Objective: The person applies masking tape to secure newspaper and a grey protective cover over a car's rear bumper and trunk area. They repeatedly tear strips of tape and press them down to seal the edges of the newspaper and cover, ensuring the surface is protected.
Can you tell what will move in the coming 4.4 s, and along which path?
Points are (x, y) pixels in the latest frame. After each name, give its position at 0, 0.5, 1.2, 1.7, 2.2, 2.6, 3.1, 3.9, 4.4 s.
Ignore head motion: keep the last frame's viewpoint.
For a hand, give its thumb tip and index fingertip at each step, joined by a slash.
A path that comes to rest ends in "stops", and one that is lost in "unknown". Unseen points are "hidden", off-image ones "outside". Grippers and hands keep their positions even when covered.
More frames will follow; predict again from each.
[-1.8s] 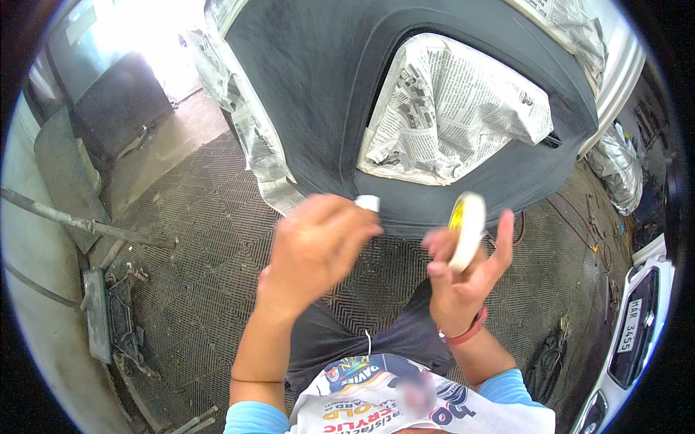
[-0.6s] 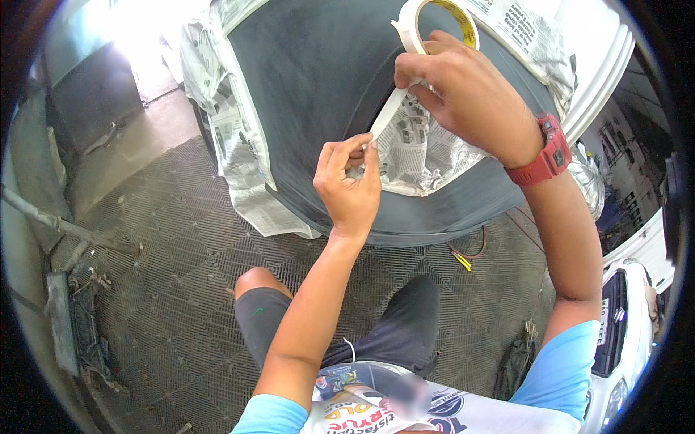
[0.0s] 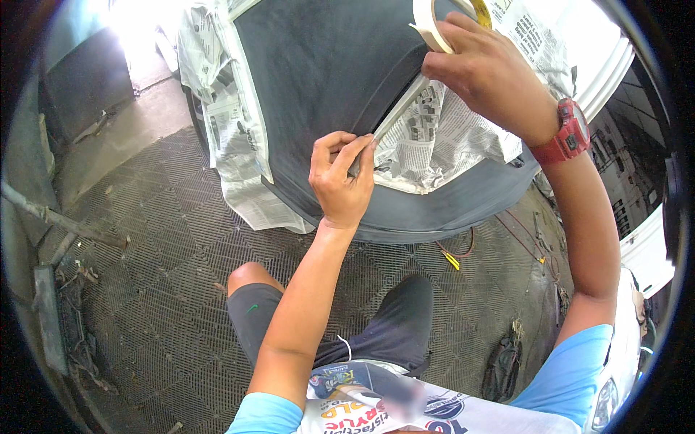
roll of masking tape with yellow core: (452, 17) (459, 21) (418, 18) (431, 19) (436, 20) (439, 15) (444, 15) (431, 18) (437, 20)
left hand: (368, 145)/(366, 137) (367, 146)/(366, 142) (363, 149)/(363, 144) (364, 151)/(364, 146) (358, 154)/(358, 151) (363, 147)/(364, 144) (362, 151)/(362, 145) stops
right hand: (440, 73)/(436, 66) (448, 71)/(431, 59) (439, 77)/(425, 68) (439, 68)/(425, 63) (439, 70)/(422, 64) (443, 66)/(438, 60) (446, 71)/(448, 66) (439, 73)/(434, 67) (442, 72)/(435, 64)

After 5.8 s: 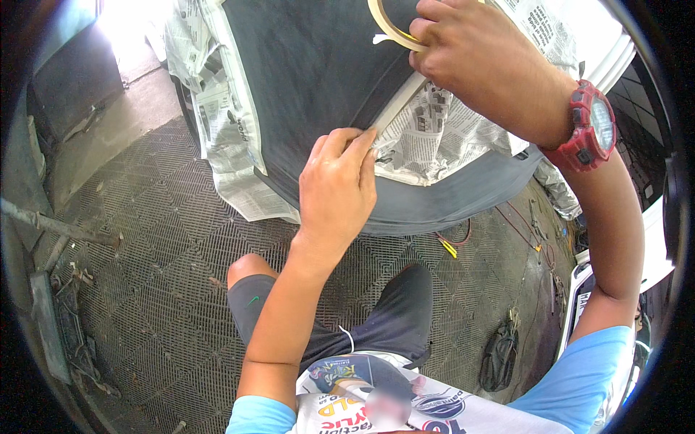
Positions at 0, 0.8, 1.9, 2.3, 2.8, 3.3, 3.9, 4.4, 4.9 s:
roll of masking tape with yellow core: (410, 15) (558, 74) (447, 204) (387, 254) (414, 257) (458, 220) (440, 237) (452, 208) (505, 171)
long strip of masking tape: (396, 103) (415, 80) (414, 90) stops
short strip of masking tape: hidden hidden hidden hidden (327, 216) (422, 231) (407, 248) (405, 223) (445, 176)
left hand: (370, 151)/(371, 130) (426, 112)/(424, 65) (419, 120)/(415, 83) (372, 258)/(370, 249) (323, 203)/(322, 205) (374, 184)/(357, 150) (365, 163)/(355, 138) (409, 230)/(402, 189) (430, 174)/(437, 162)
right hand: (443, 76)/(451, 69) (519, 117)/(499, 89) (422, 236)/(429, 207) (377, 280)/(380, 234) (383, 284)/(403, 260) (427, 227)/(431, 231) (413, 245)/(417, 247) (417, 224)/(421, 222) (454, 178)/(466, 155)

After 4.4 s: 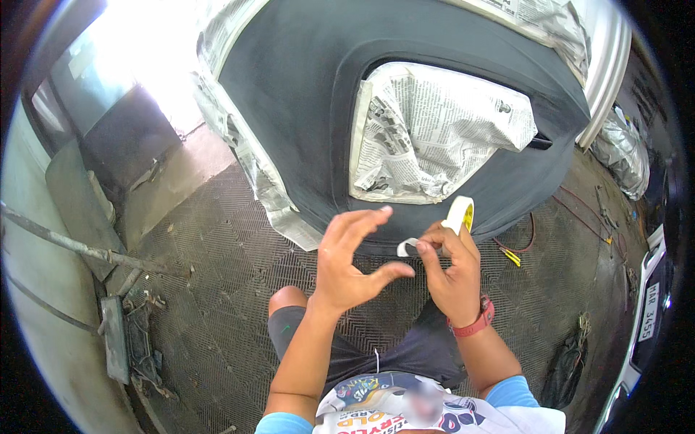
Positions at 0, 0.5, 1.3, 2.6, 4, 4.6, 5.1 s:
roll of masking tape with yellow core: (457, 224) (488, 176) (477, 58) (418, 3) (458, 152) (471, 106) (461, 72)
short strip of masking tape: (407, 245) (413, 198) (400, 101) (371, 80) (400, 128) (398, 147) (384, 120)
left hand: (407, 252)/(388, 215) (398, 199)/(398, 186) (385, 125)/(385, 113) (354, 104)/(352, 93) (400, 153)/(391, 140) (395, 147)/(380, 114) (372, 131)/(364, 122)
right hand: (420, 246)/(424, 243) (427, 197)/(434, 170) (430, 104)/(428, 92) (408, 67)/(394, 55) (404, 147)/(409, 139) (425, 154)/(433, 145) (412, 128)/(424, 114)

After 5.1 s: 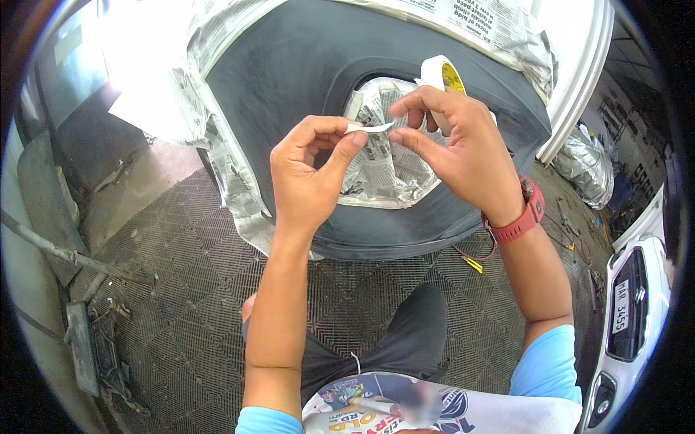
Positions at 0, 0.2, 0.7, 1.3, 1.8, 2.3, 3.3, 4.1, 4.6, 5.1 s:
roll of masking tape with yellow core: (443, 91) (451, 62) (411, 39) (407, 32) (406, 37) (406, 28) (398, 29) (401, 23) (390, 24) (380, 28)
short strip of masking tape: (370, 128) (377, 120) (361, 98) stops
left hand: (359, 138)/(353, 129) (363, 150)/(351, 134) (349, 120)/(343, 109) (348, 116)/(345, 110) (348, 117)/(348, 116) stops
right hand: (397, 135)/(408, 124) (410, 117)/(407, 102) (395, 94)/(381, 86) (381, 86)/(378, 81) (384, 91)/(387, 84) (391, 87)/(389, 80) (392, 76)/(379, 70) (383, 78)/(386, 70) (386, 74)/(379, 67) (381, 76)/(379, 71)

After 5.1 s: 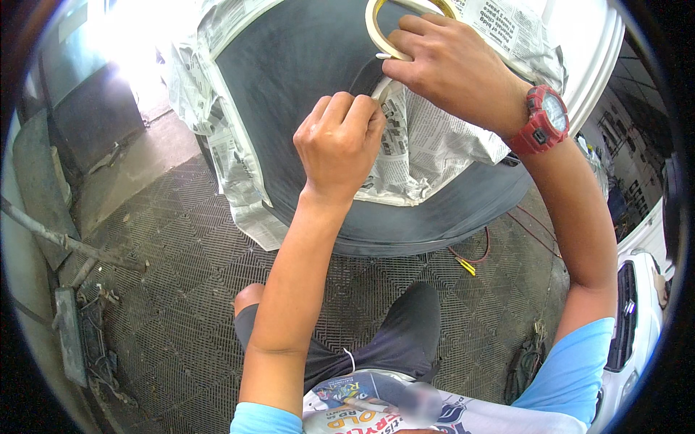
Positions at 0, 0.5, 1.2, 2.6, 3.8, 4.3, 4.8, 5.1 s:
roll of masking tape with yellow core: (409, 24) (401, 25) (390, 28) (420, 23) (445, 225) (423, 266) (405, 276) (387, 291)
left hand: (368, 110)/(368, 112) (364, 111)/(365, 113) (372, 110)/(370, 101) (376, 149)/(364, 109) (366, 91)/(383, 72) (349, 156)/(337, 110) (366, 203)/(365, 176) (381, 294)/(378, 287)
right hand: (406, 72)/(404, 66) (399, 76)/(397, 70) (396, 78)/(397, 75) (418, 70)/(413, 66) (427, 257)/(416, 237) (411, 285)/(400, 275) (395, 292)/(401, 257) (381, 307)/(387, 261)

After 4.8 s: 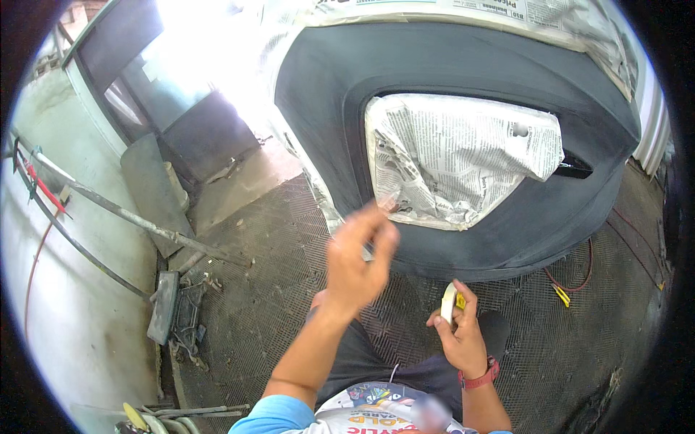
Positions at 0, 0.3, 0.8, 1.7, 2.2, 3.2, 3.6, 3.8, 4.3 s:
roll of masking tape with yellow core: (452, 305) (432, 317) (424, 316) (535, 193) (521, 80) (504, 63) (489, 55) (479, 51) (469, 50)
strip of masking tape: hidden hidden (403, 297) (441, 206) (412, 109) (408, 100) stops
left hand: (388, 230)/(388, 203) (425, 318)/(424, 311) (392, 280)/(386, 279) (399, 200)/(393, 189) (373, 122)/(373, 112) (372, 109)/(370, 105) stops
right hand: (437, 320)/(452, 283) (421, 331)/(437, 286) (408, 314)/(409, 309) (475, 212)/(480, 203) (446, 120)/(459, 111) (441, 112)/(450, 96) (439, 107)/(448, 102) (441, 103)/(444, 98) (449, 104)/(443, 99)

